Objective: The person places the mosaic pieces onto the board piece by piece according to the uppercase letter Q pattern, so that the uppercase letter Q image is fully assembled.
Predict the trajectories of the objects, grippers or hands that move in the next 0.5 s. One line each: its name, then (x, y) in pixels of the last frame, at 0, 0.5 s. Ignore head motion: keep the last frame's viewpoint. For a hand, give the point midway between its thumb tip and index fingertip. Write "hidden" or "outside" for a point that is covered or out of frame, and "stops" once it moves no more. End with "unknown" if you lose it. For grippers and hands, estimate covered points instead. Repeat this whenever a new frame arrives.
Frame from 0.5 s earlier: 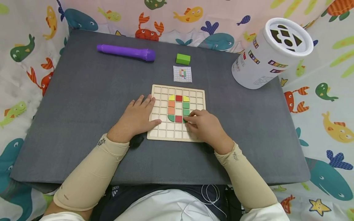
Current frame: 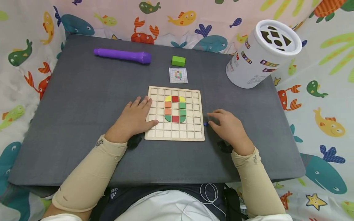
small blue mosaic piece: (206, 124) (198, 124)
right hand: (207, 119) (202, 126)

